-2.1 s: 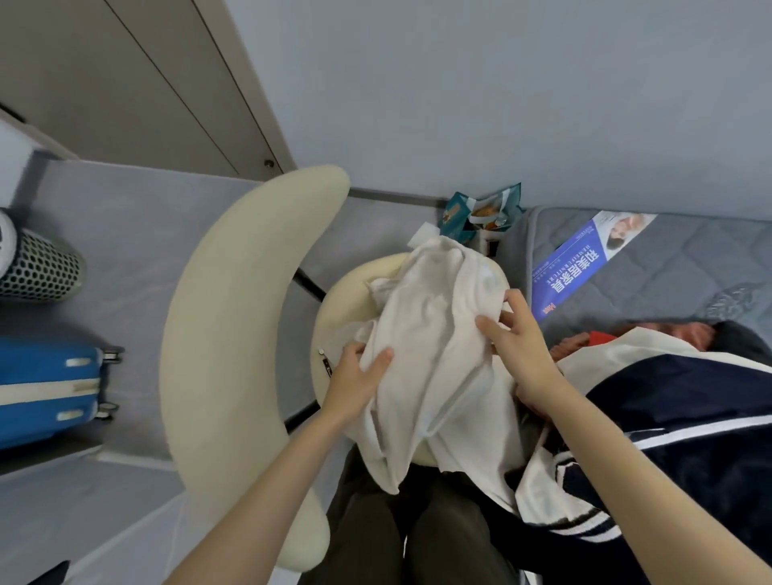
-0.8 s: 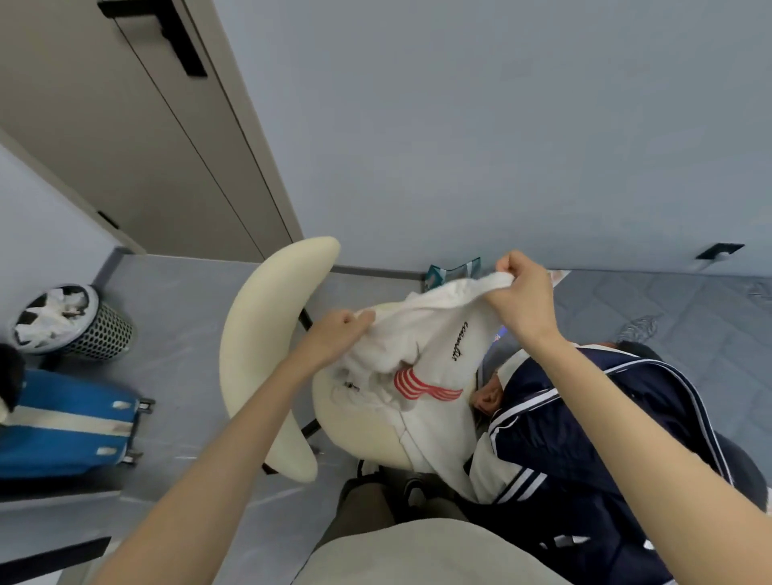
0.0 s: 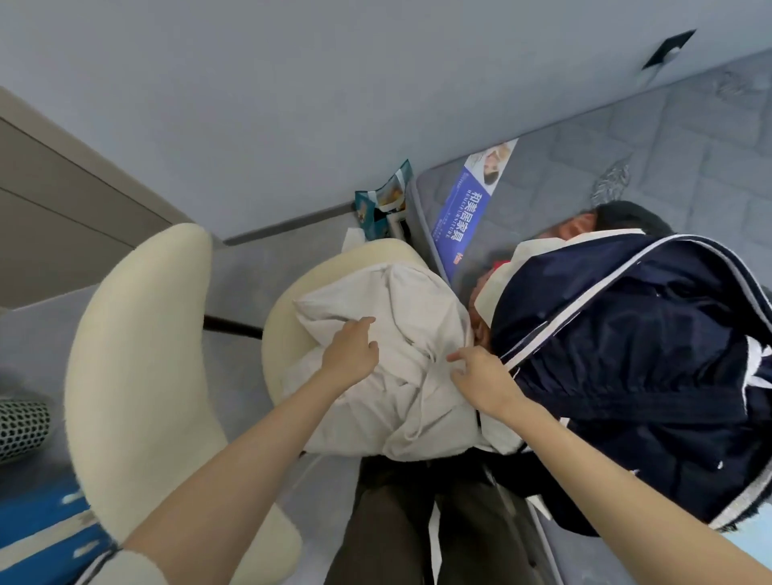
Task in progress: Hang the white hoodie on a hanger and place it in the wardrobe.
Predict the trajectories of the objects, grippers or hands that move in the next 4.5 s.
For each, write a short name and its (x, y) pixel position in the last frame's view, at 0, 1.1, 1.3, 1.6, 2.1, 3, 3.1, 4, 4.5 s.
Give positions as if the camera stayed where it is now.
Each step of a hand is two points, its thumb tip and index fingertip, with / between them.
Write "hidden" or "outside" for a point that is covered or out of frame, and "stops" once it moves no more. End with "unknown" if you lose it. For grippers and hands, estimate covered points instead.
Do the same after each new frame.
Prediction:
white hoodie with red stripes: (392, 362) (399, 382) (394, 414) (426, 541) outside hidden hidden hidden hidden
left hand: (372, 339)/(370, 314) (357, 312)/(365, 311) (340, 327)/(349, 336) (317, 548)/(326, 530) unknown
right hand: (457, 369)/(450, 358) (447, 322)/(451, 308) (420, 404)/(427, 348) (506, 484)/(490, 462) outside unknown

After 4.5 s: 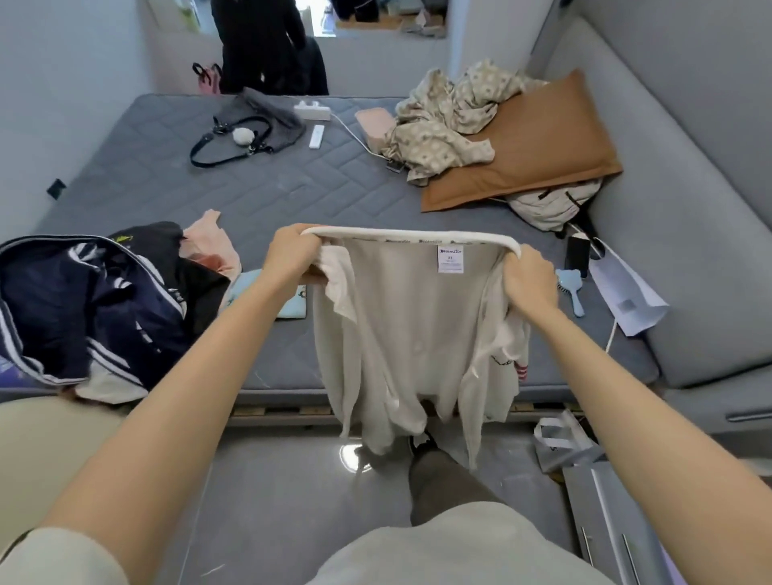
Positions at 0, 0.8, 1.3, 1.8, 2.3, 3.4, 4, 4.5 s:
white hoodie with red stripes: (416, 332) (418, 263) (416, 296) (405, 274) (394, 255) (413, 292) (417, 300) (410, 297)
left hand: (314, 247)/(341, 237) (379, 220)/(373, 216) (347, 321)/(334, 322) (319, 292)/(320, 300) (290, 245)/(285, 232) (389, 330)/(385, 331) (373, 350)/(362, 356) (314, 352)/(306, 352)
right hand: (521, 253)/(512, 262) (449, 217)/(448, 221) (392, 292)/(396, 293) (379, 296)/(389, 292) (381, 281)/(385, 279) (438, 335)/(441, 331) (422, 335)/(423, 333) (406, 336)/(405, 334)

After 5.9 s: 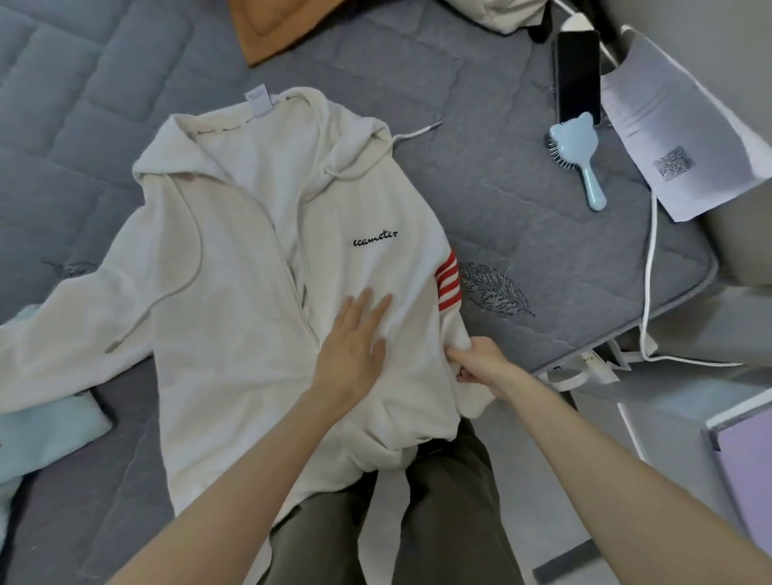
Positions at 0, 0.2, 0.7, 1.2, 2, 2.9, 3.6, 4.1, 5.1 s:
white hoodie with red stripes: (289, 302) (294, 302) (304, 305) (307, 310) (311, 295) (325, 333) (311, 295) stops
left hand: (381, 333)/(384, 288) (396, 328)/(388, 291) (390, 312)/(372, 284) (323, 231)/(302, 216) (192, 143)/(171, 136) (219, 212)/(206, 211) (162, 99)/(116, 57) (193, 330)/(181, 291) unknown
right hand: (441, 347)/(447, 349) (524, 292)/(535, 299) (569, 261)/(565, 237) (410, 207)/(399, 185) (328, 144)/(309, 127) (325, 201)/(331, 196) (328, 71)/(309, 41) (310, 236)/(280, 227) unknown

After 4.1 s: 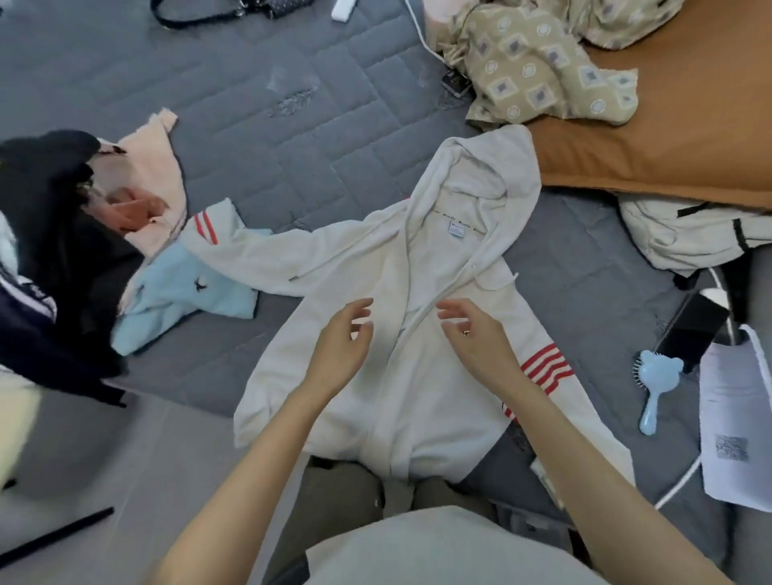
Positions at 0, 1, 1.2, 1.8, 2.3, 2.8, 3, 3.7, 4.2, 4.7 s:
left hand: (366, 320)/(371, 298) outside unknown
right hand: (448, 319)/(437, 303) outside unknown

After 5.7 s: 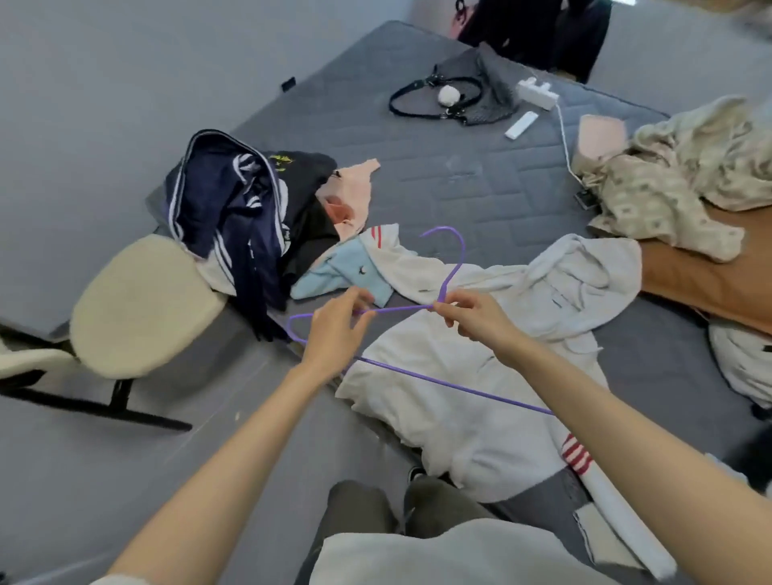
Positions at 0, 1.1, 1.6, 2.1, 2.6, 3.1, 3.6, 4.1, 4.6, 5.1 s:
white hoodie with red stripes: (482, 368) (507, 345) (509, 336) (499, 328) (498, 346) (504, 341) (516, 340) (494, 346) (485, 358) (478, 349)
purple hanger: (434, 338) (580, 333) (570, 321) (518, 295) (519, 312) (523, 305) (530, 309) (539, 298) stops
left hand: (372, 311)/(371, 303) (517, 299)/(503, 292) (515, 284)/(515, 287) (496, 288)/(501, 287) (499, 319)/(508, 317) (503, 307)/(498, 310) (515, 322)/(516, 326) (456, 341)/(466, 338) (419, 398)/(425, 368) (438, 331)/(439, 330)
right hand: (435, 305)/(440, 316) (608, 328)/(602, 332) (585, 305)/(578, 309) (529, 282)/(521, 286) (554, 339)/(545, 315) (587, 356)/(582, 354) (580, 333)/(576, 319) (526, 368)/(520, 360) (442, 409)/(455, 412) (491, 375)/(489, 378)

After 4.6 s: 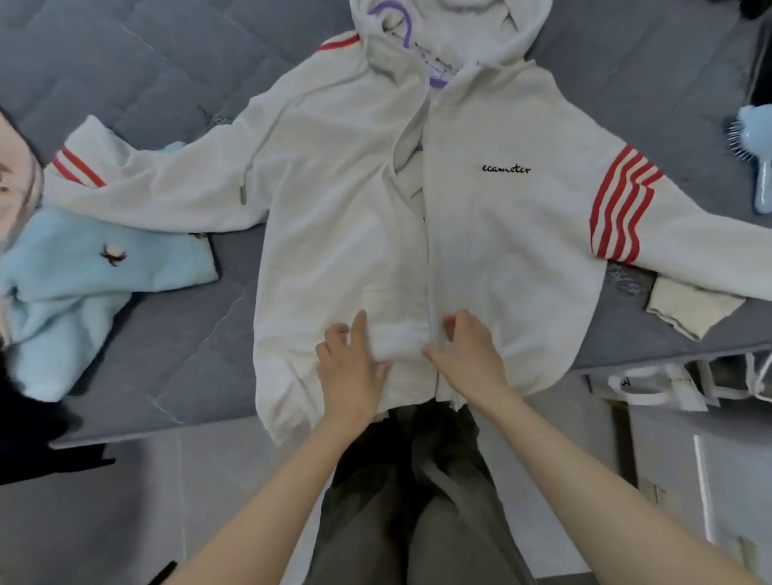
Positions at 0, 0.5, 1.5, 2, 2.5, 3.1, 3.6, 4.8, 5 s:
white hoodie with red stripes: (422, 223) (409, 224) (415, 235) (406, 250) (406, 250) (407, 253) (413, 249) stops
left hand: (385, 356)/(356, 310) (326, 249)/(326, 245) (342, 347)/(336, 320) (372, 358)/(380, 366) (335, 377)/(330, 370) (367, 384)/(358, 382) (376, 389)/(373, 383) (378, 398)/(379, 392) (379, 403)/(377, 399)
right hand: (425, 341)/(442, 327) (461, 248)/(465, 259) (372, 300)/(381, 326) (374, 346)/(362, 353) (358, 398)/(364, 404) (385, 400)/(379, 406) (386, 407)/(378, 406) (386, 402)/(383, 401) (388, 400)/(383, 404)

